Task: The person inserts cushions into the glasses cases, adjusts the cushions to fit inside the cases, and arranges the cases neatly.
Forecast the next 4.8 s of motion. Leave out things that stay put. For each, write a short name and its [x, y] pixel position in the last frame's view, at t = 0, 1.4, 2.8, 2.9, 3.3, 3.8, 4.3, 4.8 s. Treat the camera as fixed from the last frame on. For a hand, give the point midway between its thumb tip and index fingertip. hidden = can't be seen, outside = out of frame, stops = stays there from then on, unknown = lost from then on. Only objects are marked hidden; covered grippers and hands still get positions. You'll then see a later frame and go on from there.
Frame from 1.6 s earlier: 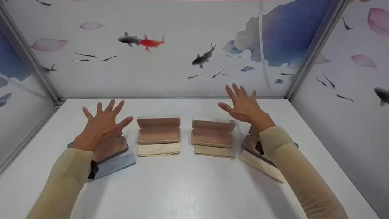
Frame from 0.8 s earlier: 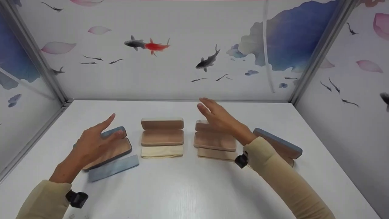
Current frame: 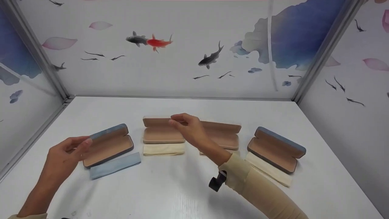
light blue folded cloth: [115, 166] [115, 166] [115, 166] [115, 166] [113, 164] [111, 158] [108, 153] [106, 150]
left hand: [95, 139] [88, 171] [96, 172] [95, 171] [94, 168] [90, 163] [90, 159] [87, 156]
right hand: [173, 121] [142, 150] [140, 157] [139, 157] [138, 155] [136, 147] [133, 141] [131, 137]

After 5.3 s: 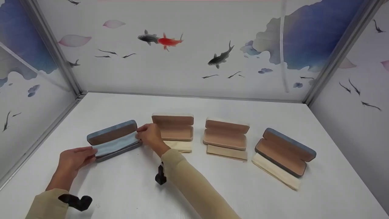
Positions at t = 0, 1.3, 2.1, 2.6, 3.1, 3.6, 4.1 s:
left hand: [101, 150] [88, 146] [95, 138] [96, 139] [97, 142] [98, 143] [98, 146]
right hand: [140, 135] [145, 125] [136, 125] [137, 126] [136, 128] [138, 130] [136, 133]

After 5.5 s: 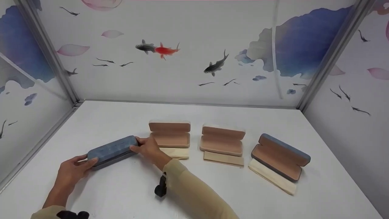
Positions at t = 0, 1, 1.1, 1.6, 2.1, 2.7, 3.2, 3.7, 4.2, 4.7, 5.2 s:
left hand: [97, 157] [98, 160] [97, 160] [93, 155] [118, 148] [142, 145] [153, 146] [154, 148] stops
right hand: [137, 142] [138, 145] [138, 144] [142, 145] [160, 141] [184, 136] [193, 142] [191, 149] [189, 151] stops

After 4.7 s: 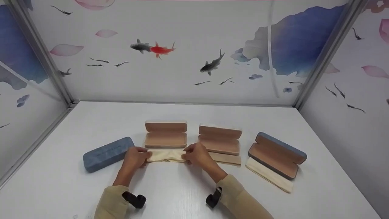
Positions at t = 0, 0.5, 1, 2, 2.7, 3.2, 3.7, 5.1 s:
pale yellow folded cloth: [166, 156] [165, 154] [165, 155] [165, 141] [164, 136] [165, 137] [166, 138] [165, 140]
left hand: [153, 153] [150, 151] [151, 151] [150, 138] [150, 134] [151, 134] [150, 135] [149, 123]
right hand: [185, 155] [185, 153] [185, 150] [187, 139] [187, 134] [187, 134] [187, 135] [191, 124]

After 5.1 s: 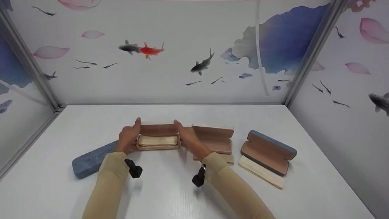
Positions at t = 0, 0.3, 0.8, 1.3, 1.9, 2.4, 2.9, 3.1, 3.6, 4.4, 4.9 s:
left hand: [140, 125] [141, 126] [143, 126] [143, 126] [143, 130] [147, 133] [146, 134] [145, 134] [145, 135] stops
right hand: [183, 125] [184, 124] [182, 124] [182, 124] [179, 126] [180, 130] [179, 131] [179, 132] [176, 135] stops

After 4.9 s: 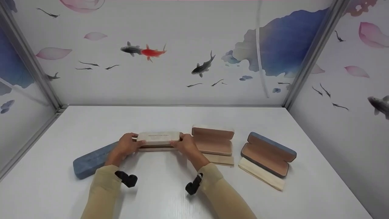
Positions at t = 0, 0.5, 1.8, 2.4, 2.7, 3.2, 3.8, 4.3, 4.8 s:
left hand: [146, 139] [146, 140] [146, 142] [146, 137] [147, 131] [163, 125] [187, 127] [192, 140] [194, 147]
right hand: [178, 139] [176, 140] [176, 143] [180, 138] [185, 134] [206, 129] [230, 132] [234, 139] [234, 149]

